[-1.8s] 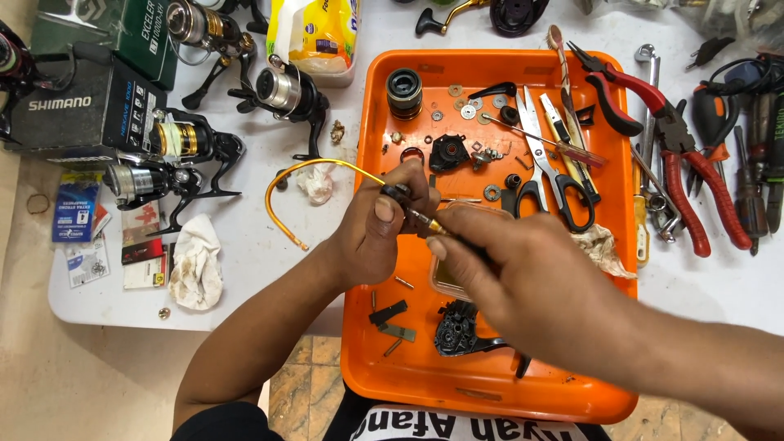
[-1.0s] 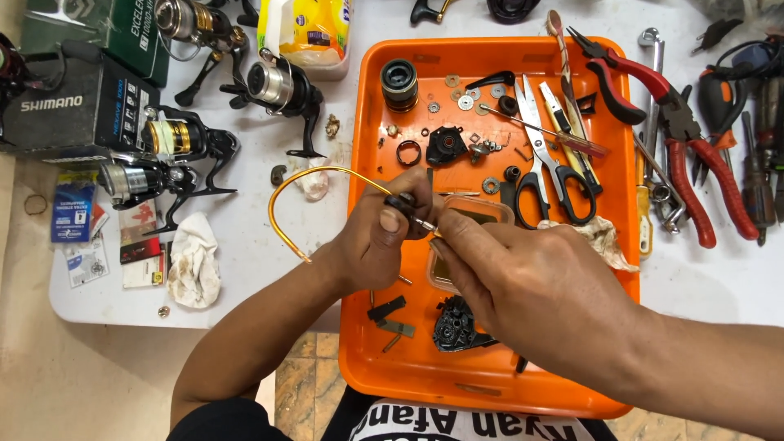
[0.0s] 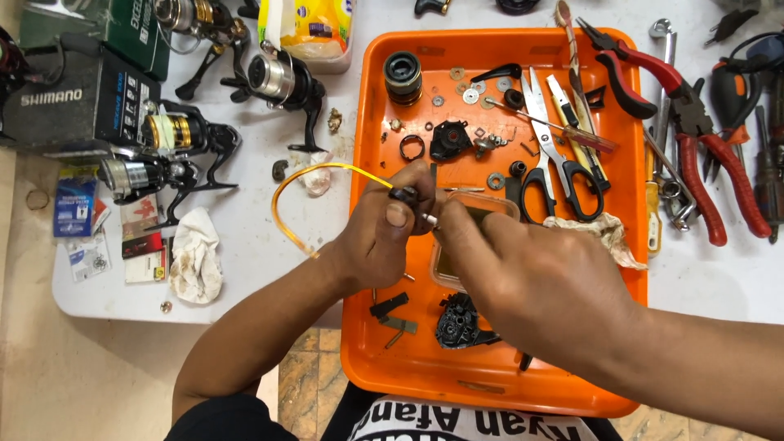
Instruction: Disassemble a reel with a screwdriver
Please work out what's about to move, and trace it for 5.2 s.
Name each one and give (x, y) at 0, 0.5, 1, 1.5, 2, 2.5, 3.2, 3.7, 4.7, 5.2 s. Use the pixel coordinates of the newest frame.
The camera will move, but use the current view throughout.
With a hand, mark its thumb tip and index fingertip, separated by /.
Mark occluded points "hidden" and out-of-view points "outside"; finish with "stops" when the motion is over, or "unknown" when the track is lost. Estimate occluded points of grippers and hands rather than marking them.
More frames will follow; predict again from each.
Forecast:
gold bail wire with black arm: (321, 165) (323, 166) (319, 147) (325, 161) (329, 165) (330, 162) (332, 160) (349, 142) (352, 147) (353, 148)
black screwdriver with gold collar: (435, 222) (437, 224) (480, 247) (468, 248) (444, 228) (440, 222) (474, 230) (487, 241) (480, 245) (481, 246)
black pliers: hidden hidden (404, 217) (417, 235) hidden hidden hidden (416, 225) (421, 235) (423, 235)
small metal screwdriver bit: (426, 218) (427, 220) (442, 230) (434, 233) (434, 222) (432, 219) (432, 215) (451, 222) (447, 228) (447, 231)
left hand: (402, 212)/(420, 219) (402, 214)/(420, 221) (372, 190)/(420, 230) (385, 217)/(437, 236) (405, 213)/(426, 225) (404, 206)/(424, 225) (406, 200)/(420, 223) (396, 183)/(433, 231) (403, 195)/(442, 239) (406, 199)/(446, 239)
right hand: (449, 247)/(456, 204) (465, 219)/(457, 195) (475, 261)/(466, 235) (451, 261)/(452, 266) (455, 250)/(462, 233) (454, 238)/(466, 206) (463, 211)/(466, 192) (474, 252)/(468, 227) (466, 252)/(480, 264) (464, 253)/(482, 271)

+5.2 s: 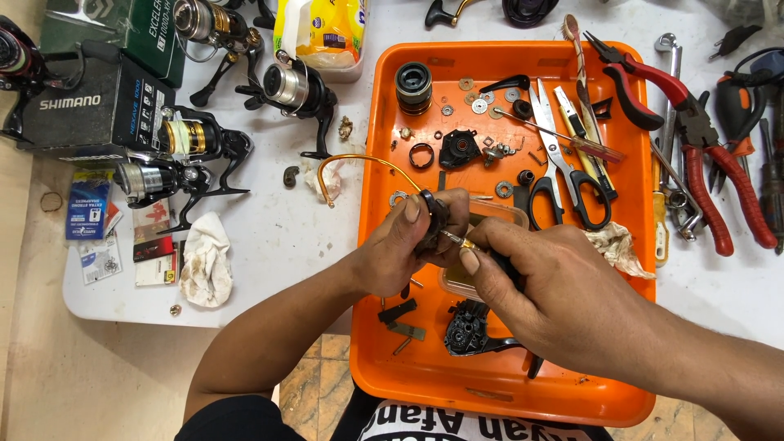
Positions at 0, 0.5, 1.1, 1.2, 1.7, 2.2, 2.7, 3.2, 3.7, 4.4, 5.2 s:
gold bail wire with black arm: (361, 156) (358, 173) (358, 170) (358, 171) (354, 181) (349, 179) (339, 181) (336, 172) (322, 150) (364, 158) (351, 158)
black screwdriver with gold collar: (484, 252) (484, 255) (484, 254) (484, 254) (462, 240) (471, 240) (446, 231) (475, 237) (502, 222) (545, 174) (569, 143)
black pliers: (428, 240) (439, 244) (439, 242) (439, 242) hidden hidden hidden hidden (384, 239) (408, 252) (397, 226)
small metal screwdriver bit: (451, 236) (453, 240) (455, 239) (455, 239) (449, 234) (449, 230) (439, 228) (433, 222) (482, 217) (530, 163) hidden
left hand: (412, 205)/(450, 244) (420, 221)/(449, 241) (419, 218)/(449, 241) (421, 219)/(448, 242) (423, 225)/(444, 238) (423, 221)/(438, 243) (411, 221)/(426, 237) (403, 209)/(425, 232) (368, 174)/(404, 246) (402, 192)/(423, 275) (383, 177)/(408, 243)
right hand: (468, 259)/(484, 276) (470, 263)/(486, 285) (469, 260)/(480, 282) (469, 262)/(471, 276) (466, 260)/(476, 260) (468, 255)/(456, 245) (488, 238)/(475, 210) (469, 206)/(465, 200) (483, 237)/(500, 211) (536, 187)/(532, 160) (568, 157)/(566, 169)

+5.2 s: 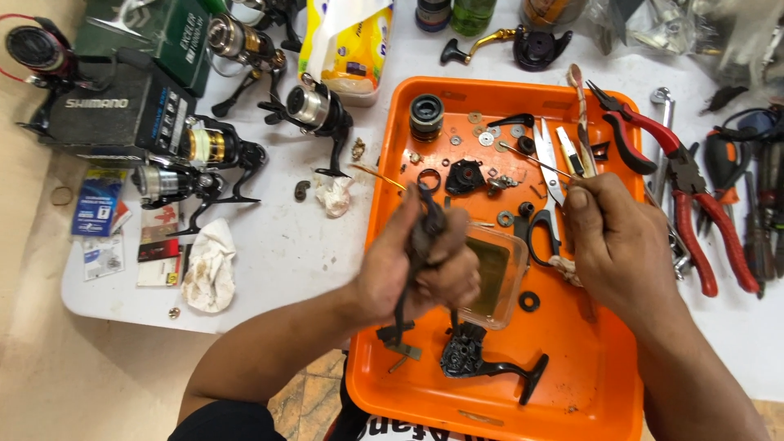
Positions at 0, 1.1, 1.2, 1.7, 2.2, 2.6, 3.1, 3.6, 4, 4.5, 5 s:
gold bail wire with black arm: (381, 178) (317, 128) (342, 133) (330, 123) (297, 101) (274, 102) (285, 125) (297, 149) (300, 159) (322, 150) (320, 148)
black screwdriver with gold collar: (578, 179) (616, 188) (601, 191) (523, 62) (532, 75) (542, 89) (560, 115) (518, 154) hidden hidden hidden
black pliers: (419, 245) (365, 183) (384, 185) (376, 174) (341, 175) (334, 165) (356, 171) (368, 254) (372, 257) (381, 244) (371, 246)
blue screwdriver bit holder: (432, 16) (432, 16) (432, 16) (432, 16) (431, 23) (423, 64) (401, 172) (376, 173) (365, 176) (393, 172) (392, 188)
clear plastic bit holder cap: hidden hidden (420, 1) (420, 1) (436, 36) (451, 71) (477, 128) (454, 155) (421, 167) (475, 184) (570, 320)
left hand: (409, 197)/(428, 261) (401, 164)/(376, 203) (422, 203)/(396, 211) (423, 176)/(391, 191) (385, 205)/(354, 192) (381, 179)/(352, 170) (363, 170)/(406, 141) (389, 166)/(415, 184) (364, 155)/(415, 184) (370, 150)/(424, 190) (359, 169)/(428, 192)
right hand: (577, 192)/(573, 203) (578, 177)/(575, 177) (560, 184)/(563, 180) (492, 71)/(514, 72) outside outside (464, 110)/(498, 77) (430, 168)/(474, 128) (432, 196)/(421, 135) (579, 178)/(459, 187) (582, 351)/(561, 289)

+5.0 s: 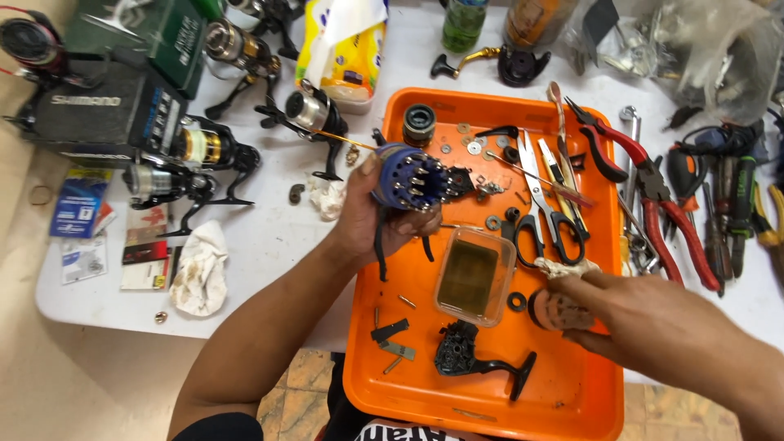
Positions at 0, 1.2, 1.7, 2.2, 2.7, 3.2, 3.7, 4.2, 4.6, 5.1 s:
gold bail wire with black arm: (337, 138) (328, 154) (338, 153) (336, 154) (342, 155) (340, 161) (343, 161) (328, 155) (318, 150) (322, 143)
black screwdriver with gold collar: hidden (625, 175) (634, 273) (601, 312) (572, 157) (534, 172) (540, 174) hidden hidden hidden
black pliers: (382, 233) (390, 234) (396, 235) (392, 238) (394, 241) (400, 250) (400, 245) (395, 229) (384, 199) (380, 190)
blue screwdriver bit holder: (404, 178) (414, 164) (418, 167) (419, 168) (419, 172) (416, 180) (414, 173) (401, 143) (411, 33) (411, 41)
clear plastic bit holder cap: (560, 309) (562, 316) (562, 316) (568, 304) (484, 164) (472, 179) (468, 171) (452, 123) (417, 7) (413, 7)
left hand: (374, 160)/(436, 183) (379, 147)/(441, 175) (383, 147)/(441, 180) (387, 148)/(438, 175) (399, 154)/(436, 185) (421, 168)/(443, 194) (410, 156)/(452, 174) (379, 149)/(425, 188) (422, 158)/(427, 153) (423, 162)/(431, 159)
right hand: (571, 339)/(550, 282) (548, 164)/(560, 169) (617, 262)/(598, 263) (585, 341)/(576, 288) (521, 191)/(499, 125) (473, 188)/(538, 205) (474, 212)/(513, 167) (475, 141)/(480, 90) outside (420, 23)/(427, 10)

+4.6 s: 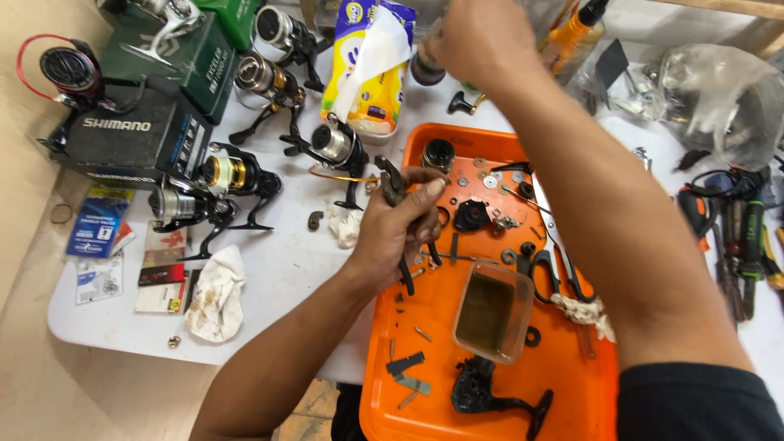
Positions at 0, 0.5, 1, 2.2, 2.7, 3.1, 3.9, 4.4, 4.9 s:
gold bail wire with black arm: (339, 178) (345, 172) (359, 190) (346, 182) (337, 178) (337, 179) (345, 189) (352, 196) (371, 178)
black screwdriver with gold collar: hidden hidden (550, 221) (526, 241) hidden hidden (517, 260) (520, 256) (523, 262)
black pliers: (401, 227) (399, 219) (421, 226) (408, 218) (398, 207) (399, 207) (411, 225) (417, 231) (438, 237)
small metal screwdriver bit: hidden hidden (532, 201) (502, 226) hidden hidden (413, 338) stops
silver screwdriver bit: hidden hidden hidden (471, 220) (467, 213) (466, 217) (479, 237) stops
left hand: (439, 190)/(443, 184) (441, 194)/(448, 191) (476, 225)/(474, 212) (457, 211)/(455, 213) (454, 205)/(453, 210) (451, 207)/(454, 209) (467, 226)/(466, 226) (471, 233)/(467, 230) (406, 222)/(469, 225)
right hand: (430, 37)/(460, 35) (438, 62)/(444, 50) (510, 236)/(496, 144) (515, 243)/(487, 237) (480, 317)/(465, 310) (450, 342)/(445, 346) (494, 269)/(487, 233) (504, 263)/(493, 244) (511, 275)/(508, 240)

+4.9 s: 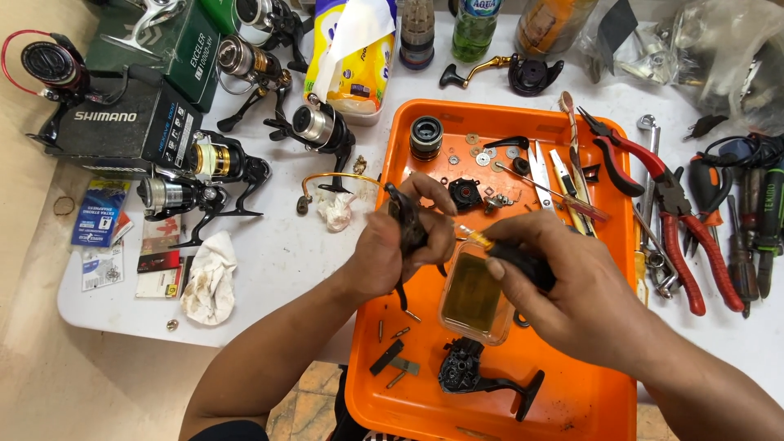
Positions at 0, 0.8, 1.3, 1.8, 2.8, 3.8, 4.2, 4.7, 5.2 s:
gold bail wire with black arm: (337, 174) (360, 182) (361, 184) (367, 203) (371, 200) (345, 191) (340, 178) (336, 182) (346, 187)
black screwdriver with gold collar: (508, 255) (491, 264) (493, 265) (491, 266) (463, 252) (470, 261) (471, 258) (470, 257) (443, 241)
black pliers: (410, 233) (425, 243) (427, 244) (432, 247) hidden (421, 244) (410, 238) (411, 238) (415, 242)
silver screwdriver bit: (462, 229) (444, 242) (445, 244) (448, 247) (444, 244) (434, 241) (428, 235) (425, 232) (430, 237)
left hand: (372, 219)/(446, 218) (401, 225)/(499, 219) (405, 228)/(497, 221) (418, 232)/(456, 250) (426, 228)/(434, 247) (407, 222)/(427, 248) (387, 196)/(422, 243) (394, 202)/(425, 240) (399, 209)/(422, 244)
right hand: (495, 269)/(494, 231) (479, 275)/(474, 248) (480, 276)/(478, 248) (476, 276)/(467, 248) (463, 258)/(484, 273) (463, 253)/(468, 262) (470, 275)/(452, 251) (457, 259)/(465, 262) (477, 258)/(462, 260)

